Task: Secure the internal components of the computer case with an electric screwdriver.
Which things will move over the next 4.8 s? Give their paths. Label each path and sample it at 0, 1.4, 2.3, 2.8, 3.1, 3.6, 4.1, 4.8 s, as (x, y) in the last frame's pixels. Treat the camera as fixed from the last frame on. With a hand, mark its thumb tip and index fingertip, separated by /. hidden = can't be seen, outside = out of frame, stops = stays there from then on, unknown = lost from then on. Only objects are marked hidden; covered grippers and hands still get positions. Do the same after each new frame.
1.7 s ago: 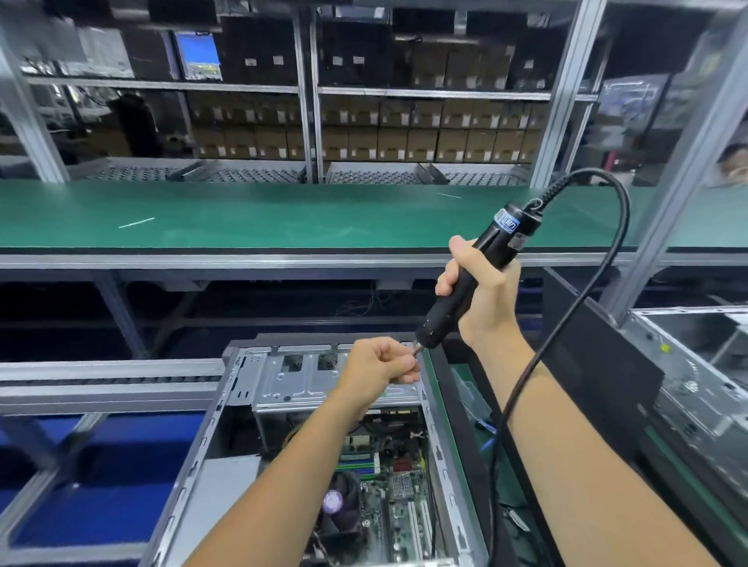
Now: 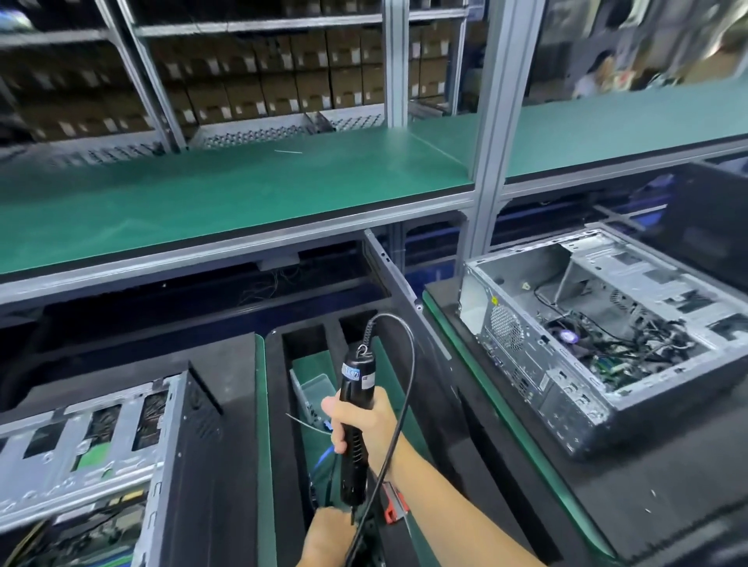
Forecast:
black corded electric screwdriver: hidden (350, 424) (227, 268) outside outside (14, 375) (39, 386) (41, 389)

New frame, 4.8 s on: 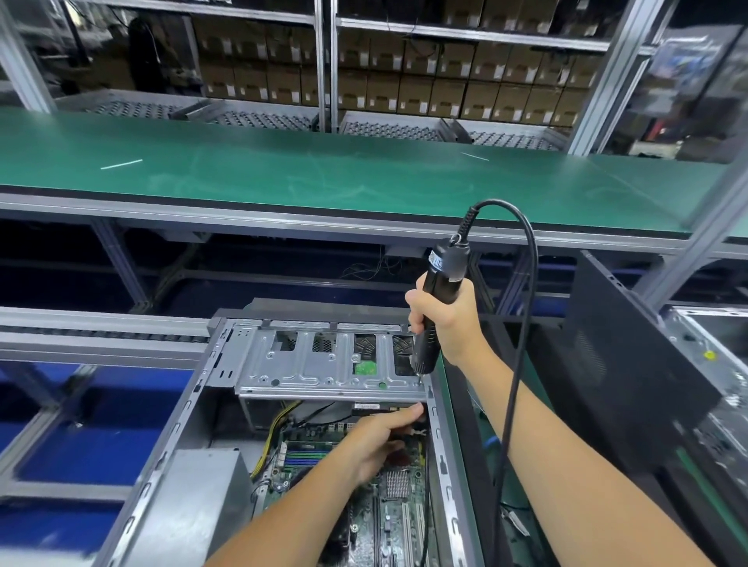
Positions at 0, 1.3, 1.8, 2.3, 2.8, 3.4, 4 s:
black corded electric screwdriver: (438, 306) (457, 310) (482, 304) (568, 318) (636, 360) (611, 407) (584, 408)
left hand: (426, 409)/(430, 418) (426, 409)/(427, 427) (428, 406)/(425, 440) (420, 449)/(414, 459) (421, 426)/(411, 425) (519, 406)/(517, 412) (524, 425)/(518, 432)
right hand: (407, 292)/(420, 305) (426, 284)/(433, 300) (452, 274)/(462, 293) (534, 273)/(547, 298) (588, 308)/(603, 331) (568, 363)/(564, 373) (543, 371)/(542, 386)

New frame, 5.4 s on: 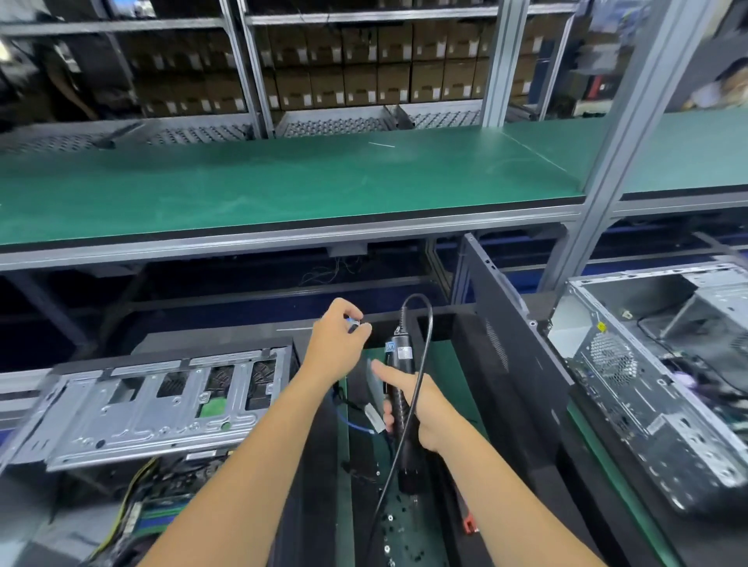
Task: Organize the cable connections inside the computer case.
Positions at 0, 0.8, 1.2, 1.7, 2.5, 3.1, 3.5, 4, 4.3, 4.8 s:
black corded electric screwdriver: (404, 412) (319, 470) (317, 472) hidden hidden hidden hidden hidden hidden hidden
bunch of blue and black data cables: (353, 392) (227, 374) (197, 373) (163, 382) (127, 434) (83, 438) (84, 458) (79, 502) (66, 503) (63, 517)
black and yellow power cables: (152, 476) (152, 476) (152, 476) (152, 476) (152, 476) (152, 476) (152, 476) (165, 469) (172, 457) (176, 459)
left hand: (366, 320)/(360, 317) (224, 289)/(216, 284) (186, 281)/(174, 275) (144, 290)/(126, 286) (76, 345)/(81, 333) (65, 374)/(52, 366) (67, 362)/(74, 351) (92, 385)/(97, 385) (82, 409)/(82, 409) (93, 411)/(92, 415)
right hand: (366, 366)/(367, 381) (300, 438)/(316, 442) (341, 450)/(333, 449) (230, 333)/(226, 360) (188, 420)/(176, 444) (219, 423)/(196, 460) (183, 419)/(161, 461) (162, 501)/(157, 492) (163, 501)/(177, 481) (181, 485)/(189, 471)

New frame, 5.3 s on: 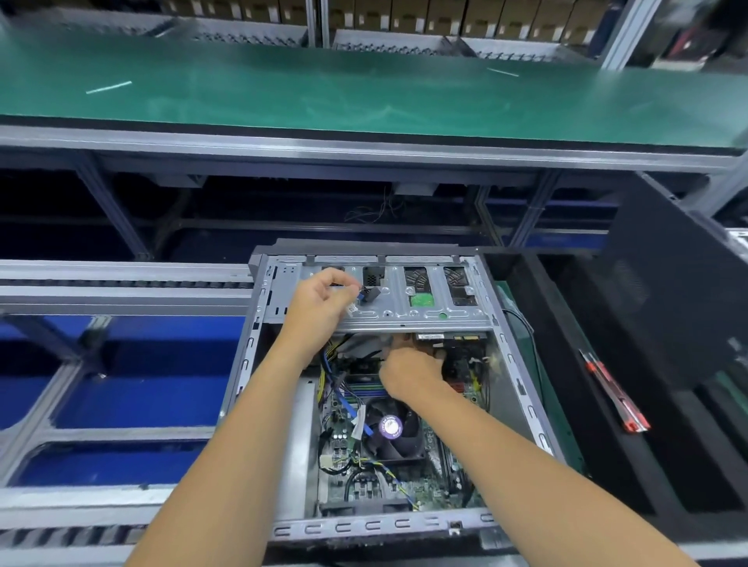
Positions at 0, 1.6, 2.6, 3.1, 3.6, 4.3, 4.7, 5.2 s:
right hand: (393, 362)/(396, 356) (371, 345)/(373, 349) (417, 369)/(407, 357) (418, 354)/(408, 340) (416, 360)/(406, 347) (425, 361)/(410, 353) (415, 358)/(411, 357) (421, 366)/(422, 370)

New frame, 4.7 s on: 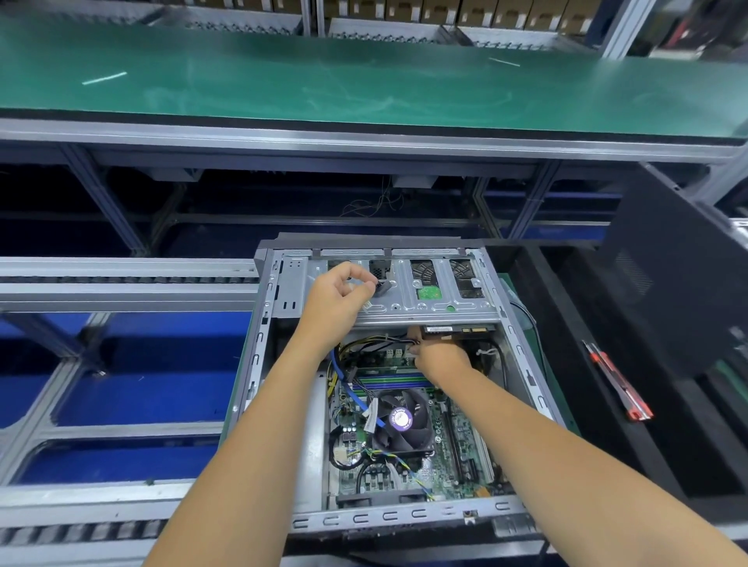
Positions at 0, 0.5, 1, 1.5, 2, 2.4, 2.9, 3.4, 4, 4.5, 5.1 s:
right hand: (422, 350)/(417, 349) (428, 358)/(428, 362) (403, 348)/(410, 327) (452, 380)/(442, 372) (350, 355)/(360, 356) (373, 366)/(360, 362) (371, 349)/(387, 341) (386, 335)/(417, 337) (429, 353)/(422, 341) (431, 358)/(433, 362) (357, 358)/(355, 363)

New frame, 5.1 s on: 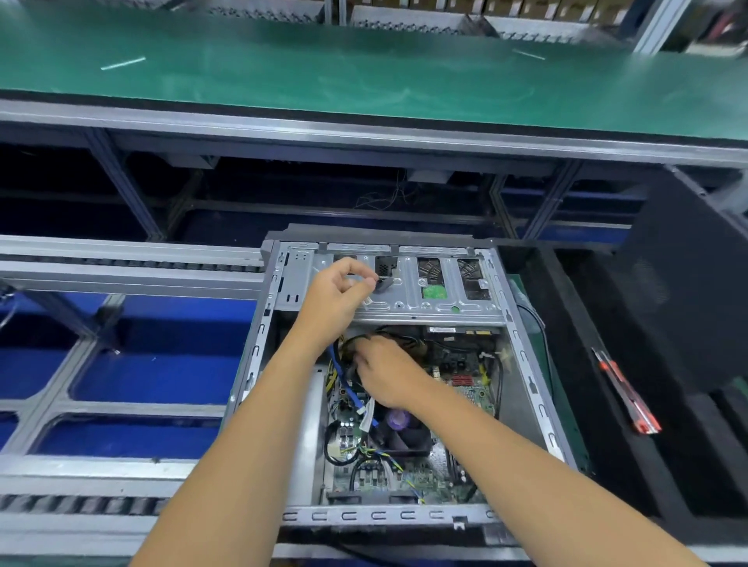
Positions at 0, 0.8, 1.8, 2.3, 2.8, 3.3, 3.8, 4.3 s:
right hand: (358, 355)/(356, 359) (366, 356)/(357, 356) (384, 357)/(371, 347) (386, 346)/(373, 343) (362, 370)/(375, 374) (401, 377)/(395, 353) (415, 366)/(410, 359) (384, 333)/(393, 360)

